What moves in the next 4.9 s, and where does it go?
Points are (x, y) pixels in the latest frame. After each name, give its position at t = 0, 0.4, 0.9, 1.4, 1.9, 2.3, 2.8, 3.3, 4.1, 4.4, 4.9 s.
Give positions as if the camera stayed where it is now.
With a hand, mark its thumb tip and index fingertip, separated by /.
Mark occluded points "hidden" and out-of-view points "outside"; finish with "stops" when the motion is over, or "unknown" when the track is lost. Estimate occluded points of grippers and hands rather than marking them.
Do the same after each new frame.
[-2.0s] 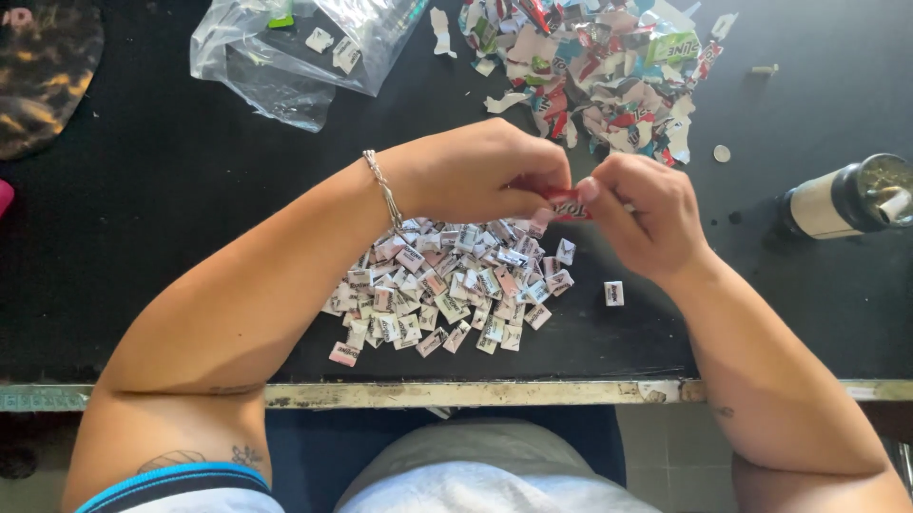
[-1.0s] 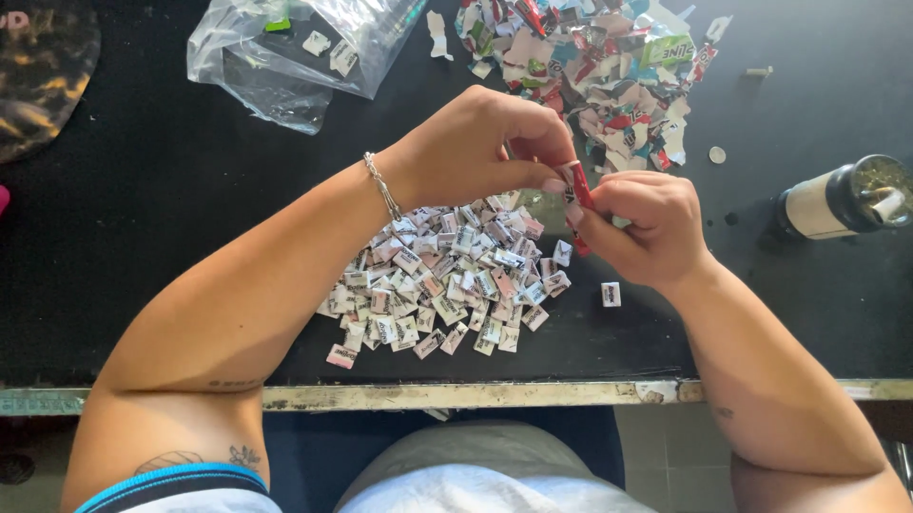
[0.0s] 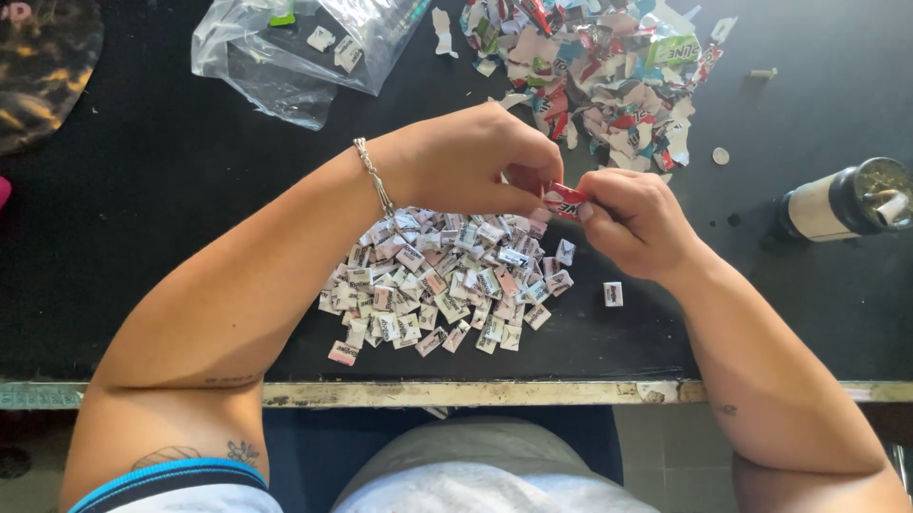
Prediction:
red gum pack: (565, 201) (571, 214) (557, 203) (604, 197) (698, 43) hidden hidden hidden hidden hidden hidden
green gum pack: (282, 19) (282, 19) (282, 19) (282, 19) (282, 19) (290, 17) (300, 15) (309, 13) (567, 174) (564, 188) (559, 210)
left hand: (543, 212)/(554, 197) (553, 230)/(559, 218) (539, 209)/(546, 203) (519, 234)/(510, 229) (482, 180)/(462, 170) (285, 36)/(298, 22) (292, 9)/(297, 17) (275, 5)/outside (537, 151)/(539, 151) (551, 195)/(549, 195) (550, 168)/(530, 185)
right hand: (586, 201)/(587, 224) (569, 221)/(594, 249) (567, 205)/(562, 222) (614, 189)/(614, 216) (685, 70)/(683, 17) (675, 105)/(678, 70) (616, 145)/(596, 152) (604, 150)/(585, 152) (565, 185)/(554, 178) (547, 217)/(557, 216) (547, 211)/(547, 197)

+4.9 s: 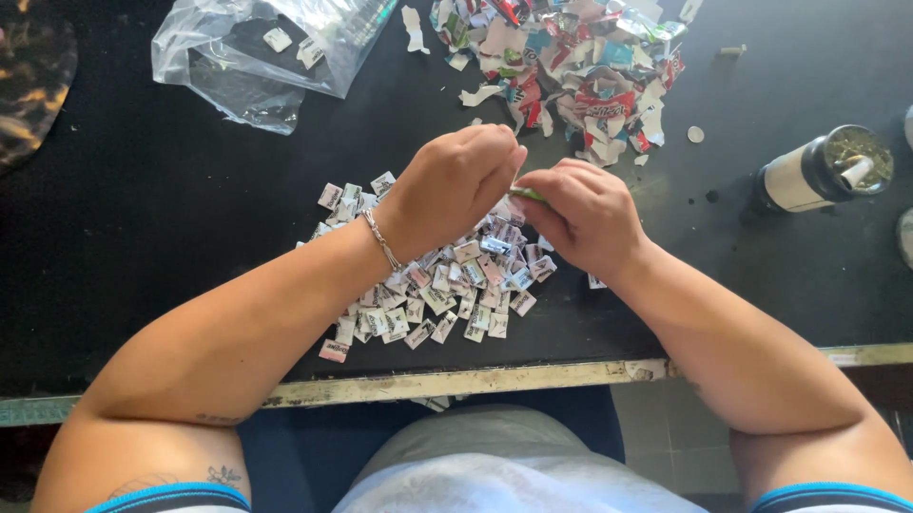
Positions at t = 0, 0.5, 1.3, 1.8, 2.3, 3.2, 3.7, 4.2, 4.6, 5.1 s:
green gum pack: (529, 194) (527, 179) (532, 191) (523, 197) (565, 128) (543, 142) (552, 163) (541, 185) (576, 143) (531, 167)
left hand: (519, 154)/(502, 172) (436, 87)/(446, 56) (517, 189)/(517, 183) (519, 165)/(514, 182) (505, 136)/(501, 141) (524, 144)/(509, 166) (527, 172)/(526, 179) (519, 194)/(519, 197) (525, 195)/(521, 193) (528, 152)/(514, 158)
right hand: (519, 196)/(518, 182) (536, 197)/(514, 152) (515, 199)/(526, 193) (526, 200)/(523, 187) (577, 141)/(565, 123) (557, 158)/(542, 142) (541, 164)/(537, 161) (554, 164)/(532, 195) (592, 124)/(556, 141) (537, 170)/(512, 166)

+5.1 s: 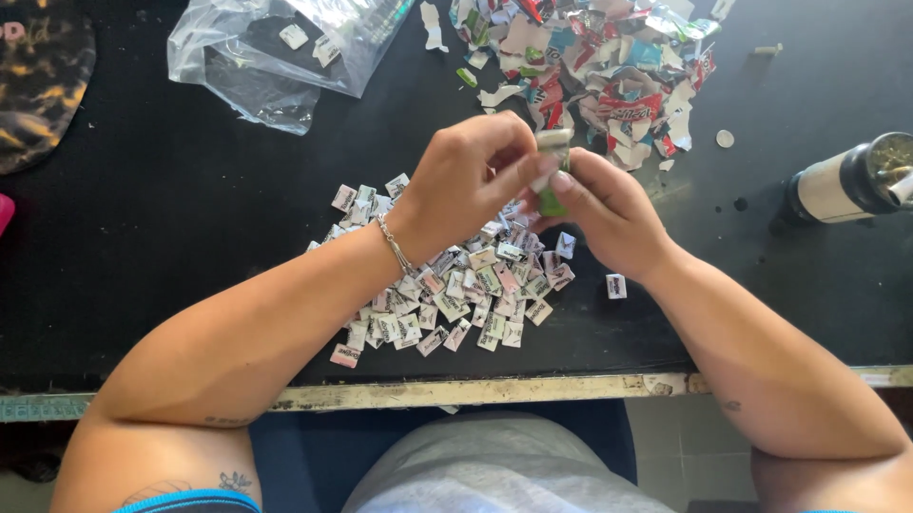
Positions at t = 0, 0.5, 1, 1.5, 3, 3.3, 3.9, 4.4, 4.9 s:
green gum pack: (552, 174) (548, 173) (621, 108) (559, 163) (547, 160) (541, 168) (546, 180) (523, 180) (539, 183)
left hand: (550, 158)/(534, 164) (539, 149)/(532, 160) (481, 115)/(475, 110) (448, 62)/(460, 59) (542, 176)/(544, 141) (537, 160)/(547, 147) (517, 174)/(542, 156) (506, 155)/(517, 138) (516, 171)/(532, 149)
right hand: (558, 175)/(531, 170) (557, 172)/(533, 159) (632, 105)/(610, 112) (564, 161)/(544, 165) (545, 182)/(549, 179) (547, 182)/(551, 162) (558, 169)/(548, 163) (567, 175)/(556, 159) (543, 187)/(548, 172)

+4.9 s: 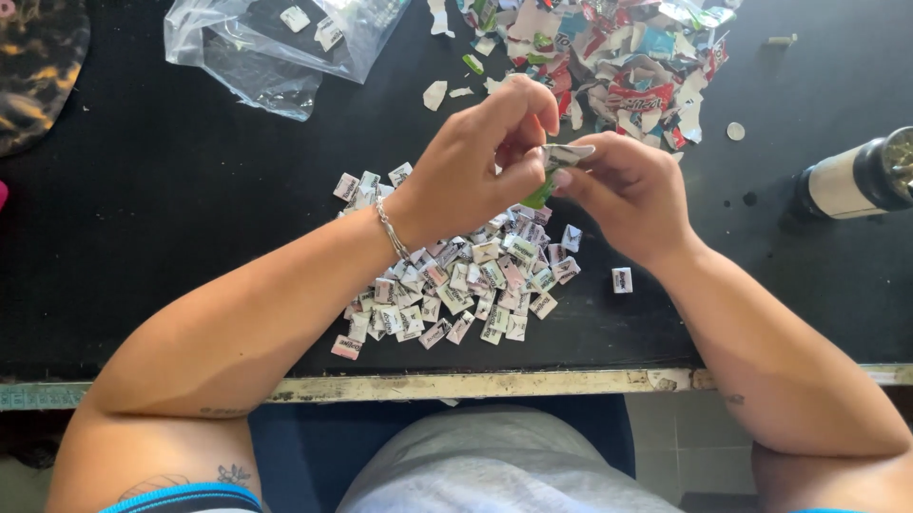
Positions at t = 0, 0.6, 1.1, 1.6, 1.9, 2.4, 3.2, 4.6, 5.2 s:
green gum pack: (551, 174) (559, 176) (563, 170) (550, 172) (555, 164) (558, 186) (558, 165) (534, 201) (564, 197)
left hand: (528, 161)/(545, 138) (564, 149)/(539, 161) (552, 131)/(531, 144) (534, 112)/(524, 125) (546, 125)/(545, 109) (559, 153)/(556, 153) (528, 112)/(537, 113) (562, 168)/(558, 161) (560, 173)/(523, 171)
right hand: (553, 178)/(558, 163) (556, 198)/(559, 155) (554, 192)/(540, 160) (566, 178)/(549, 139) (556, 177)/(562, 154) (556, 204)/(559, 183) (559, 184)/(553, 156) (547, 203)/(556, 200) (546, 202)/(567, 204)

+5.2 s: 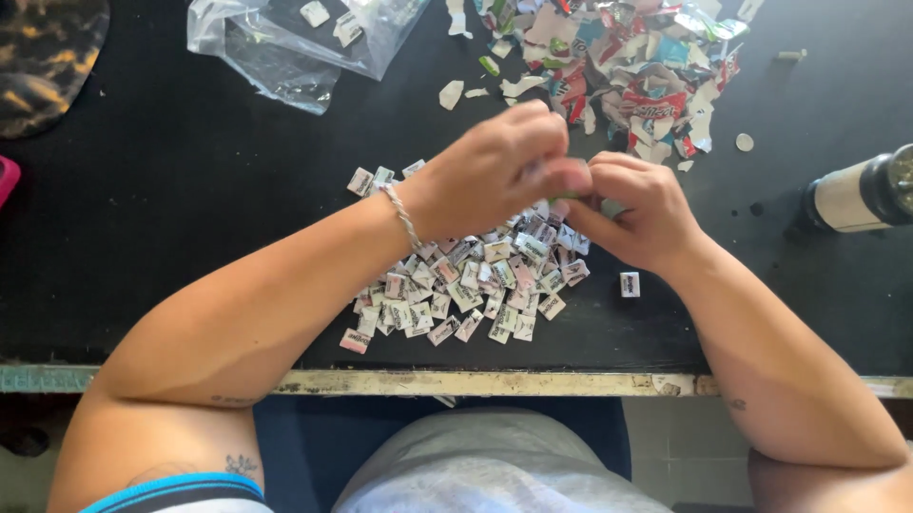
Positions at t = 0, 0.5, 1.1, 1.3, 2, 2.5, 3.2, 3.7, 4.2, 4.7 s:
green gum pack: (582, 198) (607, 196) (588, 182) (586, 181) (617, 138) (591, 155) outside outside hidden hidden
left hand: (579, 175)/(540, 172) (553, 171)/(554, 172) (570, 199)/(569, 189) (574, 199)/(572, 188) (542, 181)/(527, 182) (583, 129)/(576, 127) outside (319, 27)/(321, 29) outside outside
right hand: (559, 204)/(579, 207) (570, 184)/(578, 191) (614, 167)/(592, 184) (598, 171)/(594, 205) (619, 148)/(618, 161) (575, 171)/(615, 181) (573, 172)/(611, 203) (567, 187)/(615, 216) (564, 192)/(607, 217) (575, 190)/(597, 215)

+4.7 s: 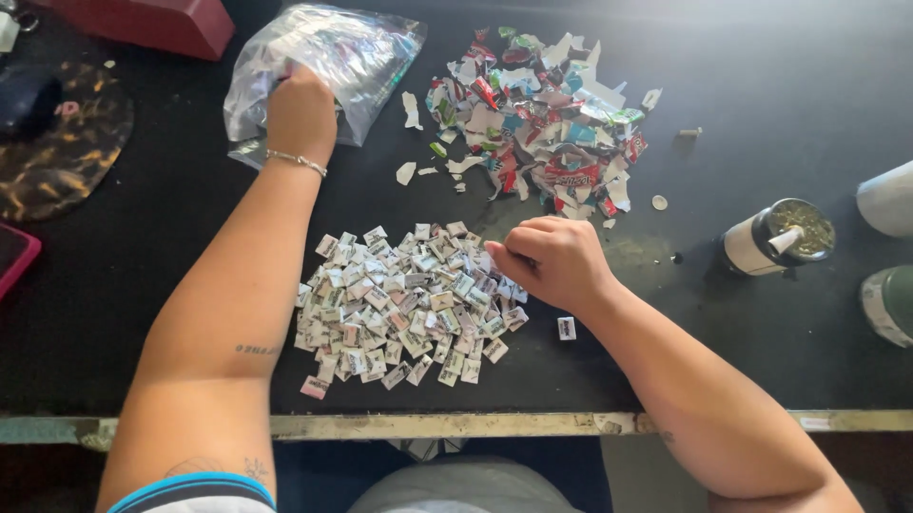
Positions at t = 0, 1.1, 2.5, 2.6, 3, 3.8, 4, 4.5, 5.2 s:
blue gum pack: hidden (482, 238) (488, 250) (490, 253) (484, 271) (445, 220) (452, 223) (477, 235) (479, 243)
left hand: (317, 95)/(310, 97) (470, 226)/(474, 216) (486, 253)/(477, 235) (488, 258)/(479, 239) (478, 256)/(468, 264) (465, 235)/(457, 205) (470, 241)/(463, 208) (483, 243)/(484, 213) (488, 252)/(483, 224)
right hand: (497, 246)/(520, 266) (499, 230)/(500, 230) (501, 250)/(500, 244) (500, 247)/(497, 245) (490, 268)/(492, 270) (605, 147)/(590, 134) (599, 153)/(584, 165) (496, 233)/(488, 238) (497, 237)/(491, 252)

